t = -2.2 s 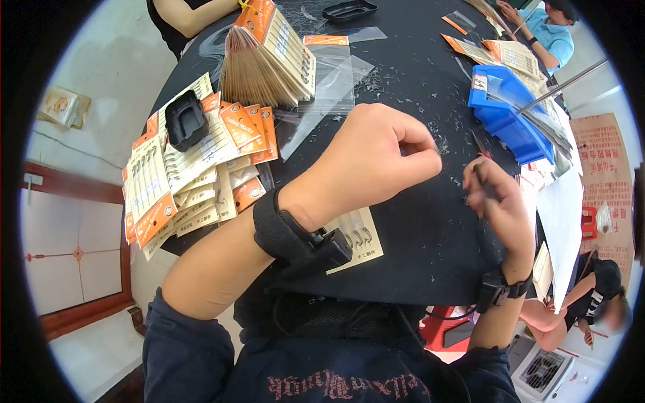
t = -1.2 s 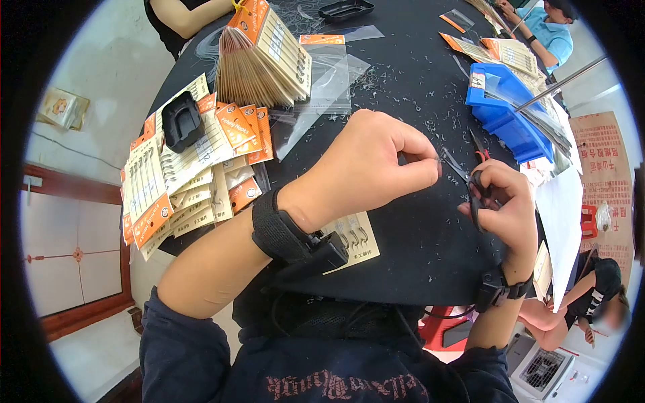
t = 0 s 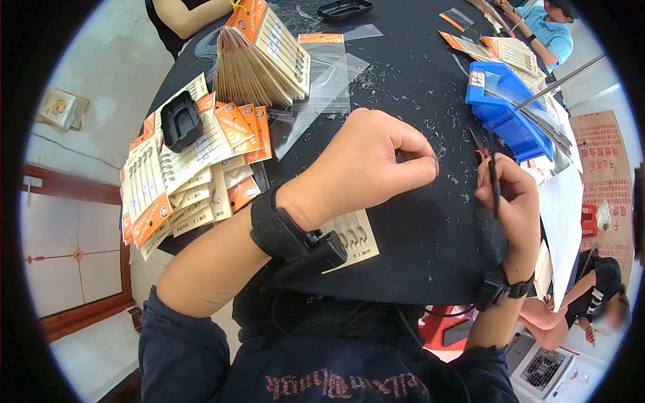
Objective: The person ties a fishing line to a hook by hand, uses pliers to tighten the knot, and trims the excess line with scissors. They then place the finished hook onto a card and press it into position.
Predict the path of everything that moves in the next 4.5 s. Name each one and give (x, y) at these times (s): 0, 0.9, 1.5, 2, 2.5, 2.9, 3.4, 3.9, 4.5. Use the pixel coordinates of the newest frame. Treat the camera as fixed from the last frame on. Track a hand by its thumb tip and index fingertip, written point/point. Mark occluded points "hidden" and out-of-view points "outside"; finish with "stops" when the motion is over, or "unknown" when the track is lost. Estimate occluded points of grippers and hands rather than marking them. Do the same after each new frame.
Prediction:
black scissors: (495, 183) (471, 181) (469, 181) (469, 181) (516, 173) (483, 164) (453, 172) (441, 175) (441, 175)
fishing hook with line: (437, 159) (439, 157) (439, 160) (439, 160) (427, 156) (440, 162) (441, 165) (448, 204) (446, 205)
left hand: (425, 166)/(428, 167) (429, 168)/(426, 165) (429, 170)/(427, 167) (429, 170)/(427, 167) (421, 160)/(418, 163) (437, 164)/(438, 178) (436, 167)/(438, 183) (432, 206)/(433, 221) (431, 208)/(431, 222)
right hand: (475, 196)/(490, 188) (473, 203)/(489, 191) (469, 206)/(487, 193) (471, 203)/(489, 194) (488, 190)/(501, 189) (484, 179)/(478, 165) (463, 189)/(466, 168) (450, 213)/(464, 187) (447, 207)/(457, 199)

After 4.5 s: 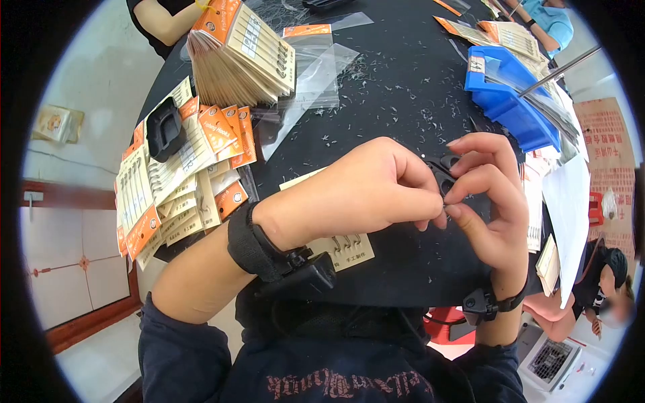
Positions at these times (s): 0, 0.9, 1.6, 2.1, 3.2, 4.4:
cream hook card: (342, 246) (342, 246) (342, 246) (342, 246) (342, 246) (338, 231)
fishing hook with line: (444, 206) (449, 192) (464, 158) (501, 161) (485, 208) (321, 273)
left hand: (427, 210)/(428, 224) (439, 196)/(440, 215) (420, 127)/(431, 135) (383, 99)/(400, 120) (480, 216)/(462, 214) (307, 285)/(316, 275)
right hand: (446, 208)/(457, 198) (457, 191)/(454, 181) (473, 164)/(481, 164) (500, 159)/(512, 161) (485, 207)/(496, 199) (356, 277)/(392, 243)

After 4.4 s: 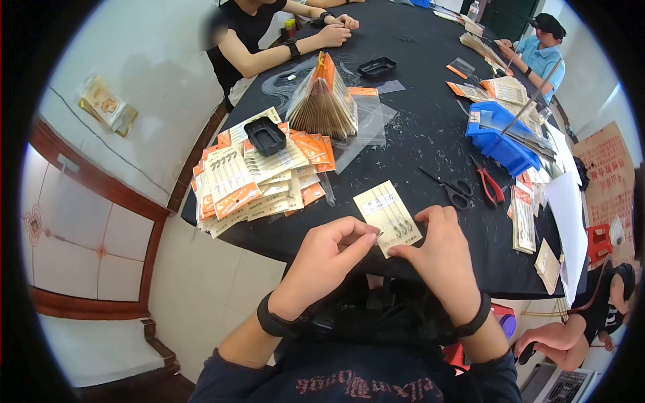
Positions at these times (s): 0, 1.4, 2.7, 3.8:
cream hook card: (387, 217) (428, 235) (432, 237) (431, 242)
fishing hook with line: (380, 234) (434, 257) (435, 248) (436, 249)
left hand: (371, 239)/(375, 239) (428, 255)/(422, 261) (424, 249)/(418, 251) (416, 252)/(412, 254)
right hand: (398, 251)/(422, 224) (456, 232)/(450, 202) (454, 246)/(460, 209) (454, 241)/(456, 209)

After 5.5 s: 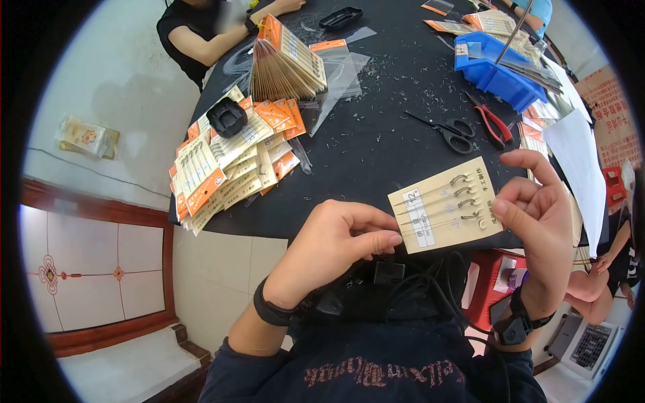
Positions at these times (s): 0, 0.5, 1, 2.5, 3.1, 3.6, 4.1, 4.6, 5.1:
cream hook card: (445, 206) (452, 206) (454, 211) (410, 185) (425, 184) (420, 194) (400, 187) stops
fishing hook with line: (473, 217) (484, 211) (490, 211) (434, 225) (455, 215) (421, 170) (389, 165) stops
left hand: (397, 237)/(400, 230) (401, 236)/(405, 233) (406, 245)/(409, 236) (371, 182)/(378, 164) (406, 256)/(411, 232) unknown
right hand: (496, 205)/(502, 158) (506, 197)/(511, 158) (507, 196)/(509, 165) (447, 224)/(451, 191) (472, 200)/(469, 167) (449, 164)/(425, 146) (423, 144)/(409, 132) (453, 139)/(437, 128) (444, 163)/(431, 148)

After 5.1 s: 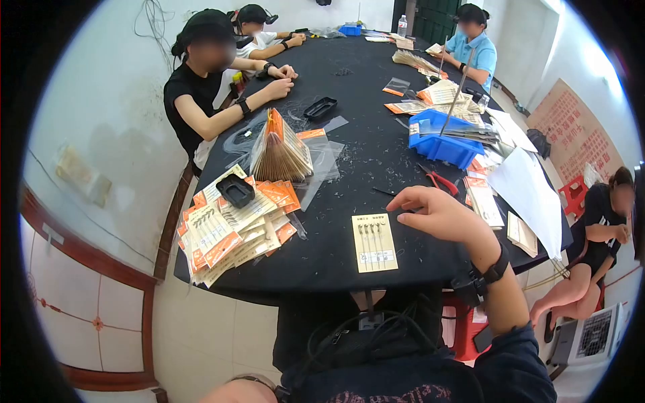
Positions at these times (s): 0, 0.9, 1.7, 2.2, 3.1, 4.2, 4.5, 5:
fishing hook with line: hidden hidden hidden hidden (378, 42) (409, 144) (414, 151) (414, 162)
left hand: outside (320, 296)/(340, 286) (376, 140)/(386, 142) (378, 153)/(386, 155) (368, 147)/(374, 143) (398, 150)/(409, 148) (391, 147)/(400, 151) (385, 145)/(397, 147)
right hand: (402, 219)/(393, 211) (466, 250)/(451, 228) (380, 35)/(381, 36) (388, 81)/(390, 76) (379, 29)/(374, 32) (416, 137)/(403, 117) (420, 145)/(410, 120) (423, 141)/(411, 124)

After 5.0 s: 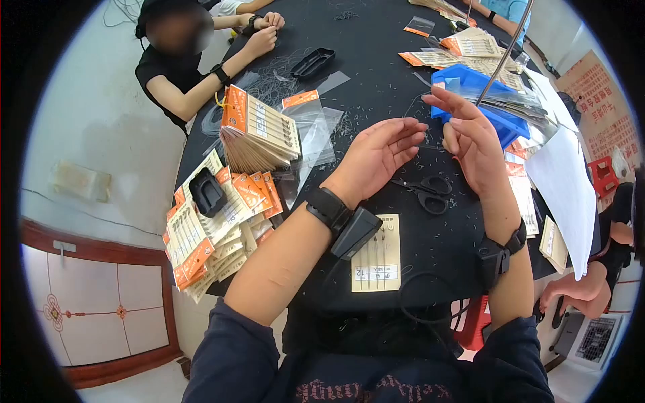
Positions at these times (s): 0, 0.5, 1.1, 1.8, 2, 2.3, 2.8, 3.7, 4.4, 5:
fishing hook with line: (437, 148) (417, 139) (410, 145) (421, 137) (422, 138) (418, 137) (419, 133) stops
left hand: (396, 120)/(414, 122) (382, 116)/(415, 116) (382, 117)/(422, 115) (387, 117)/(422, 114) (394, 120)/(425, 119) (397, 122)/(429, 124) (393, 116)/(425, 120) (409, 127)/(420, 130) stops
right hand: (453, 121)/(435, 91) (427, 139)/(429, 128) (420, 148)/(425, 142) (429, 133)/(429, 132) (430, 134)/(434, 131) (426, 136)/(430, 131) (424, 132)/(429, 130) (431, 123)/(430, 114) (431, 134)/(432, 132) (430, 136)/(432, 132)

